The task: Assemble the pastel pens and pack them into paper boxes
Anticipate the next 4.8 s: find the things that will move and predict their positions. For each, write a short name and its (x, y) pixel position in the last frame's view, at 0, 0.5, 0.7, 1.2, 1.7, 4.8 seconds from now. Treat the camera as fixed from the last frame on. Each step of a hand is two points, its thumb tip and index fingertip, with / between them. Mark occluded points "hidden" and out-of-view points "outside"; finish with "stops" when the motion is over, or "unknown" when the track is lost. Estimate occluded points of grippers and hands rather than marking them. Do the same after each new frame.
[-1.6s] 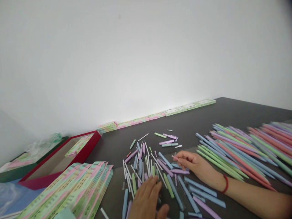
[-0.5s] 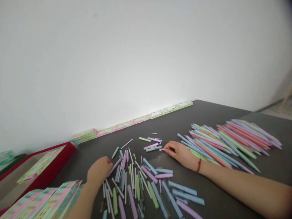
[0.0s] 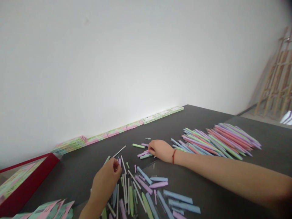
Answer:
small pink pen plunger: (145, 152) (135, 149) stops
small purple pen plunger: hidden hidden hidden (149, 151) (169, 173) (166, 170)
left hand: (118, 166)/(117, 171) (122, 168)/(121, 172) (123, 170)/(123, 173) (123, 172)/(124, 175) (106, 170)/(109, 173) unknown
right hand: (149, 152)/(150, 152) (150, 143)/(150, 141) (150, 146)/(149, 144) (147, 151)/(149, 152) (167, 170)/(168, 168) (165, 165)/(167, 171)

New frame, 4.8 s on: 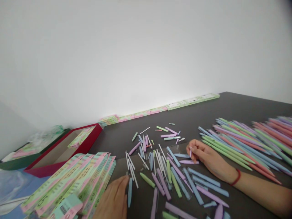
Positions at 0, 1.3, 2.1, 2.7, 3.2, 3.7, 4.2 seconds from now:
small purple pen plunger: (191, 151) (191, 152) (190, 160) (188, 160) (184, 172) (184, 173) (184, 175)
tiny green pen part: hidden hidden (173, 184) (176, 181) (175, 176) stops
right hand: (190, 147)/(191, 152) (190, 146)/(191, 152) (191, 157)/(192, 159) (190, 161)/(189, 159) (189, 174)/(187, 170) (189, 176)/(190, 175) (189, 180)/(189, 178)

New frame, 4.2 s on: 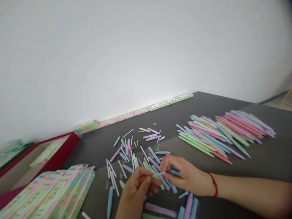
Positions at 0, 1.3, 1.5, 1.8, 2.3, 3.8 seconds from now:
pile of loose pastel pen parts: (144, 165) (153, 196) (152, 188) (147, 169) (141, 162) (140, 144)
right hand: (166, 178)/(165, 177) outside/(174, 198) outside/(182, 217) (180, 199)/(164, 170) (167, 187)/(163, 149) (154, 157)/(148, 145)

